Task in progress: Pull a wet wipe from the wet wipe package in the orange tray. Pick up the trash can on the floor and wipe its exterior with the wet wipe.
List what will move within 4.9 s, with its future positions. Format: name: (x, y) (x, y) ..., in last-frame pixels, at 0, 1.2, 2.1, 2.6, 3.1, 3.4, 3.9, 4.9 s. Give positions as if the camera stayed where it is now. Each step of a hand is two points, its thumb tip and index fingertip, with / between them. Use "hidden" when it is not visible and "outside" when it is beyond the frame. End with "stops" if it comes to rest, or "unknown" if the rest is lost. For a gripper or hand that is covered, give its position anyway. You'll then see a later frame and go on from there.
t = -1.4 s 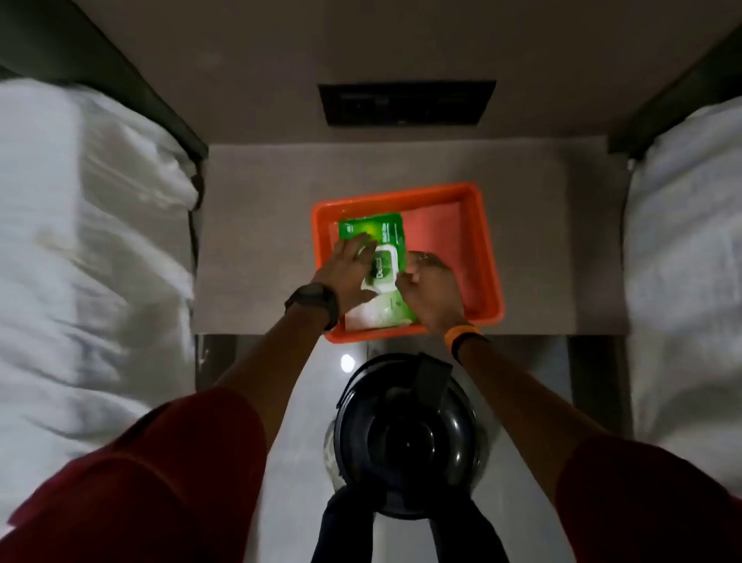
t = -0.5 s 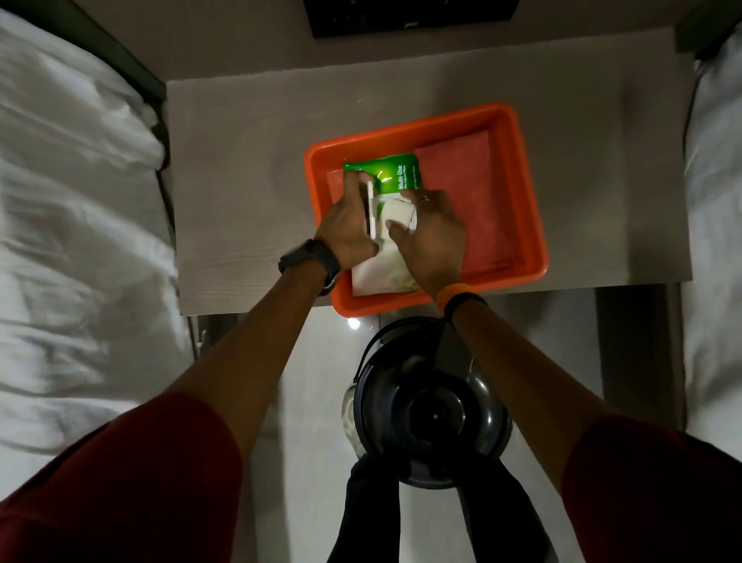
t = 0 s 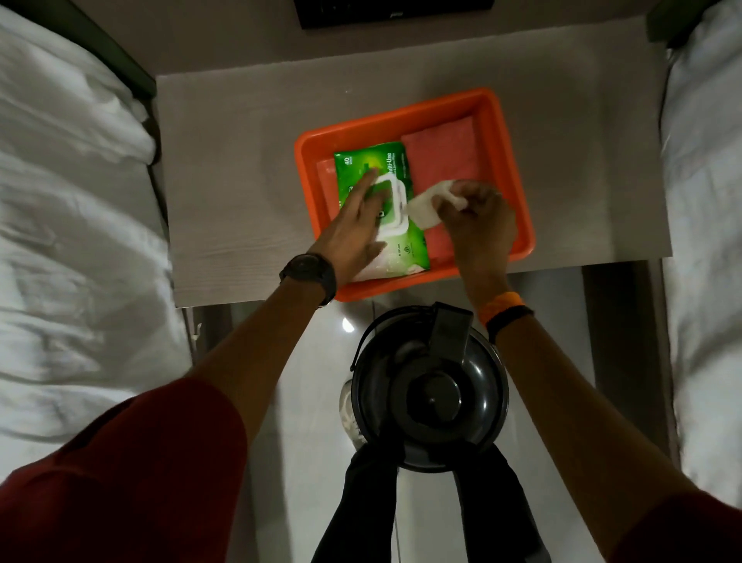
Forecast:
white wet wipe: (434, 203) (566, 436) (480, 391) (495, 377) (493, 371) (494, 368) (505, 376) (502, 362)
black pedal trash can: (429, 390) (429, 390) (422, 409) (421, 402) (423, 404) (420, 402) (424, 395) (429, 404)
green Dettol wipe package: (381, 211) (383, 228) stops
left hand: (378, 242)/(383, 188) (496, 415)/(516, 374) (446, 445)/(446, 419) (436, 424)/(433, 402) (449, 426)/(442, 402) (445, 417)/(440, 394) (453, 393)/(446, 376) (491, 428)/(475, 418)
right hand: (436, 201)/(450, 191) (572, 427)/(572, 423) (478, 406)/(479, 383) (490, 394)/(488, 378) (490, 382)/(485, 362) (496, 389)/(492, 371) (504, 393)/(505, 375) (506, 376)/(500, 363)

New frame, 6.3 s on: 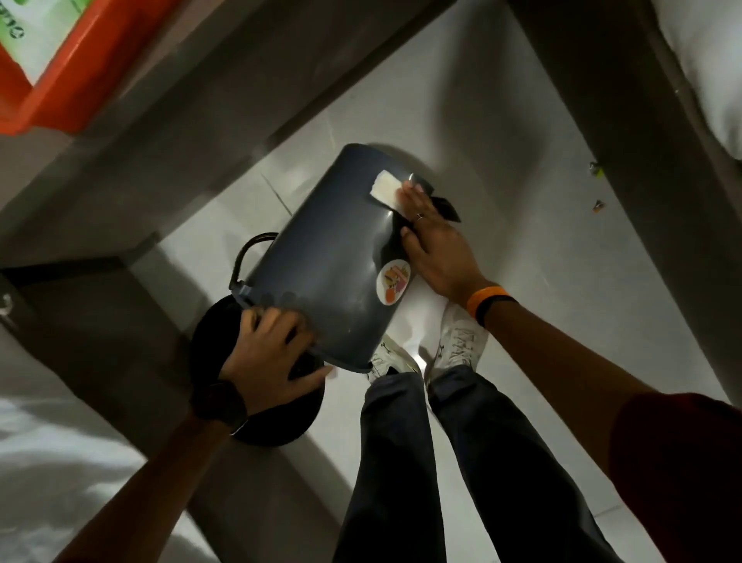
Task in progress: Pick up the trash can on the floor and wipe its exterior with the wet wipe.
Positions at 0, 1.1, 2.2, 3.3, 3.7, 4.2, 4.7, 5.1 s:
white wet wipe: (388, 190) (401, 185) (330, 220) (387, 157) (420, 154) (423, 180) (449, 225) (456, 250)
black pedal trash can: (330, 265) (334, 273) (312, 241) (329, 222) (331, 219) (334, 216) (322, 214) (329, 230)
left hand: (325, 364)/(308, 337) (252, 322)/(250, 290) (293, 254)/(249, 230) (282, 115)/(262, 151) (324, 150)/(307, 184) (318, 109)/(291, 153) (436, 240)/(430, 228) (426, 301)/(403, 204)
right hand: (408, 228)/(408, 188) (399, 233)/(413, 188) (354, 278)/(342, 235) (389, 190)/(386, 166) (420, 164)/(421, 164) (434, 197)/(424, 190) (451, 228)/(448, 217) (443, 230)/(440, 235)

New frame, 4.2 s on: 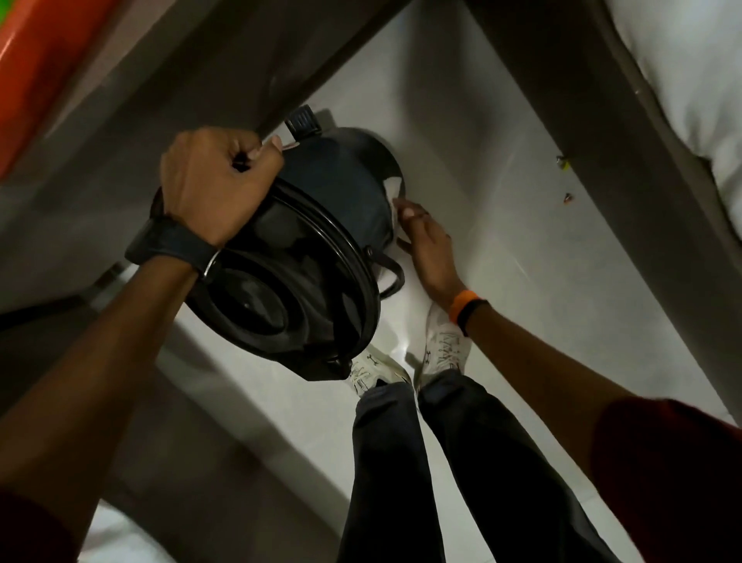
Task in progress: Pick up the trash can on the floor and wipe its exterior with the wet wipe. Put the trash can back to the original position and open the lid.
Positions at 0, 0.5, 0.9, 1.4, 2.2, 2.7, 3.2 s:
white wet wipe: (393, 193) (424, 237) (433, 261) (402, 183) (396, 277) (347, 268) hidden
black pedal trash can: (301, 246) (289, 245) (299, 260) (275, 238) (207, 274) stops
left hand: (272, 135)/(248, 185) (411, 262)/(403, 249) (407, 321)/(373, 226) (313, 330)/(352, 266) outside outside outside
right hand: (405, 210)/(394, 203) (426, 239)/(421, 229) (418, 243)/(415, 247) (394, 180)/(398, 184) (409, 273)/(419, 258) (358, 256)/(347, 248) (343, 206)/(340, 197)

